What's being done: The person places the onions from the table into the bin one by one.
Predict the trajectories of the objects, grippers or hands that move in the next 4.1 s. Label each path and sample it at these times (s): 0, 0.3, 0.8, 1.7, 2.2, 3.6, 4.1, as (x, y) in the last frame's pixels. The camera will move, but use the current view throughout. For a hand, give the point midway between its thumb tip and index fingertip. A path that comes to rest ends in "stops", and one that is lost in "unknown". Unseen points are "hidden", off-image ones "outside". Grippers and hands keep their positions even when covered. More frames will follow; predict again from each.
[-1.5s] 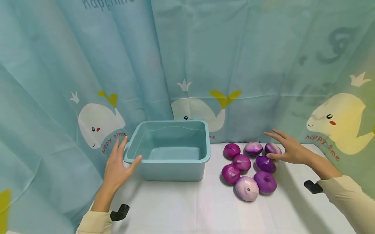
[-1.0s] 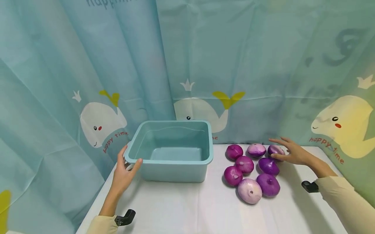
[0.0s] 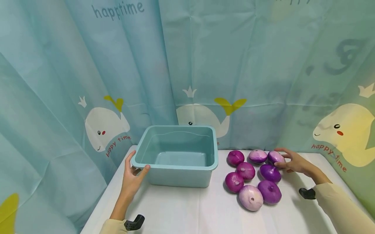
pale purple onion: (275, 158) (273, 157) (271, 159) (268, 138) (249, 126) (180, 136) (176, 159)
right hand: (276, 159) (276, 159) (272, 159) (269, 138) (248, 128) (179, 137) (179, 136)

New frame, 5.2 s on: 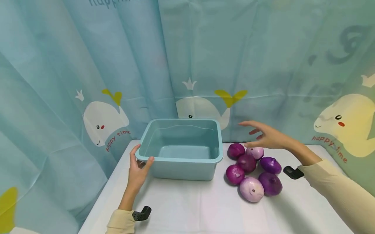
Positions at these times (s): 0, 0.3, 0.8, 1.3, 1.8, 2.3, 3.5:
dark purple onion: (270, 165) (270, 165) (270, 165) (269, 165) (269, 165) (275, 152) (237, 117)
right hand: (242, 135) (260, 143) (270, 158) (269, 165) (269, 165) (274, 152) (235, 117)

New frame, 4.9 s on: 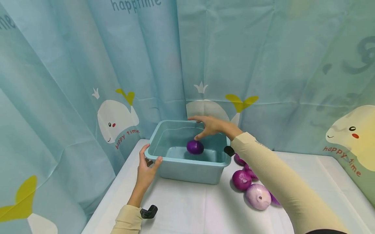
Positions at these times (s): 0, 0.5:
right hand: (192, 129) (202, 131)

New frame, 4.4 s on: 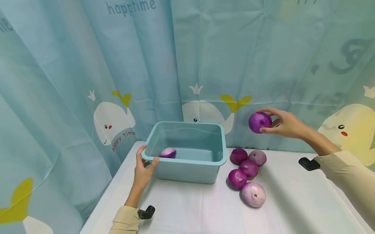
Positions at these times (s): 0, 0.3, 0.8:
large purple onion: (260, 122) (253, 118) (222, 118)
right hand: (260, 123) (252, 119) (221, 117)

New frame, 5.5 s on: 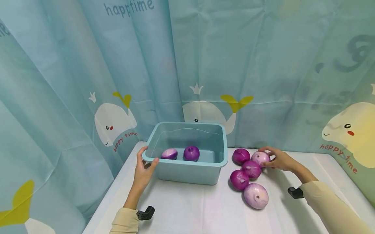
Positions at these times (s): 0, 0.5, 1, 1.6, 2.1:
pale pink and purple onion: (260, 159) (262, 157) (263, 141) (257, 134) (238, 124)
right hand: (260, 160) (262, 157) (261, 142) (257, 135) (238, 124)

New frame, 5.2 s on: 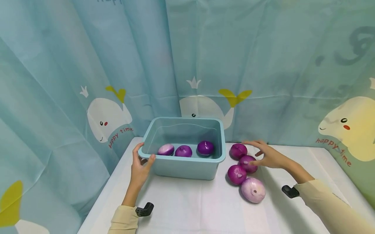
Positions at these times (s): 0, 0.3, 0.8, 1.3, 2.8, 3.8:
magenta onion: (248, 164) (248, 163) (249, 164) (249, 164) (266, 124) (194, 117)
right hand: (247, 154) (246, 162) (248, 165) (248, 165) (265, 125) (193, 118)

